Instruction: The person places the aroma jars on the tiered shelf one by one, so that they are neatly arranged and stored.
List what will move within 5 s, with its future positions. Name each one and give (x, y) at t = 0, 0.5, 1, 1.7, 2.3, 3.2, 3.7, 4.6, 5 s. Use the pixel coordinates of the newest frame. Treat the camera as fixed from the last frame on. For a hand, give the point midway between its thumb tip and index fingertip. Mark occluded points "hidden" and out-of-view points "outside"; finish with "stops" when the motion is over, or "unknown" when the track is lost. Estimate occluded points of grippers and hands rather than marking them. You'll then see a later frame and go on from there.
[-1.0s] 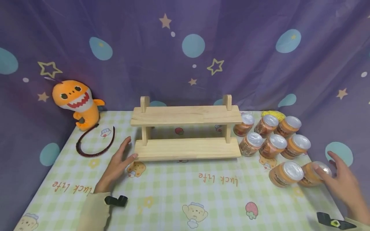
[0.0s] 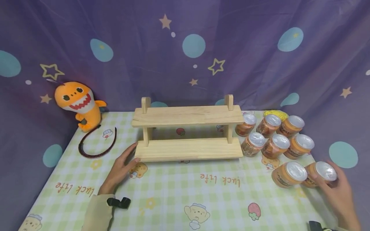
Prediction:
orange aroma jar with silver lid: (319, 174) (319, 174) (321, 172) (337, 162) (333, 148) (296, 122) (277, 113) (237, 104) (222, 103)
right hand: (317, 167) (316, 169) (319, 167) (337, 154) (333, 139) (294, 115) (274, 106) (233, 95) (216, 95)

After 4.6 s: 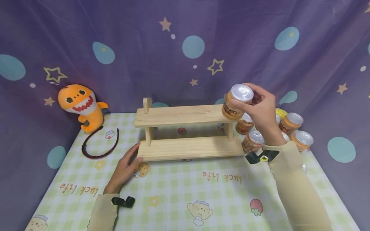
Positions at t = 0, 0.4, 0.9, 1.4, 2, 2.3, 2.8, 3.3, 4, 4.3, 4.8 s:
orange aroma jar with silver lid: (237, 102) (222, 102) (202, 101) (185, 103) (170, 105) (163, 106) (156, 107) stops
right hand: (232, 93) (216, 94) (194, 94) (177, 96) (160, 98) (153, 100) (146, 101) (144, 100) (144, 99) (145, 96) (158, 93)

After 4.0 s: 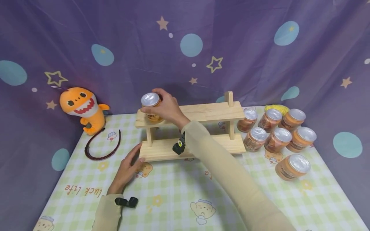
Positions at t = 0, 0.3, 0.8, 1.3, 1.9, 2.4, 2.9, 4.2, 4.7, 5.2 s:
right hand: (143, 100) (144, 97) (156, 94) (173, 98) (205, 107) (241, 116) (272, 129) (297, 156) (292, 160) (290, 161)

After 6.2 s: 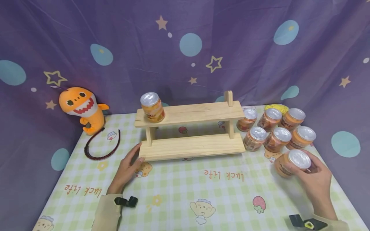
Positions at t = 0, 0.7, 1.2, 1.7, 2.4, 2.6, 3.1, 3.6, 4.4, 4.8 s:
orange aroma jar with silver lid: (292, 163) (285, 150) (268, 140) (253, 129) (235, 117) (229, 112) (213, 105) (199, 101) (182, 100) (176, 104)
right hand: (289, 157) (282, 145) (264, 134) (249, 122) (228, 109) (223, 104) (206, 97) (190, 93) (172, 93) (167, 97)

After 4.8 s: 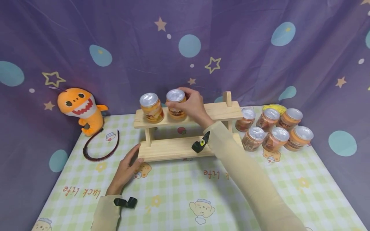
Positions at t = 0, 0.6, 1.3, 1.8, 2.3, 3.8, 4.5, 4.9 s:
right hand: (166, 98) (163, 98) (169, 93) (183, 92) (202, 95) (273, 115) (302, 121) (309, 124)

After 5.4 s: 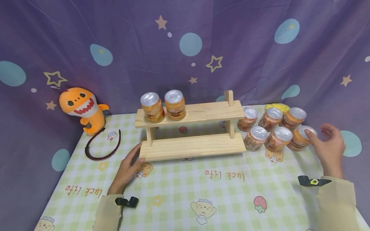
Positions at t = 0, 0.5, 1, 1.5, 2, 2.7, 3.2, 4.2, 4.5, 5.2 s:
orange aroma jar with silver lid: (301, 138) (303, 138) (303, 138) (303, 137) (304, 138) (309, 137) (314, 134) (318, 126) (318, 123) (302, 114)
right hand: (311, 127) (305, 130) (300, 131) (298, 131) (299, 133) (305, 131) (308, 127) (311, 116) (309, 112) (295, 102)

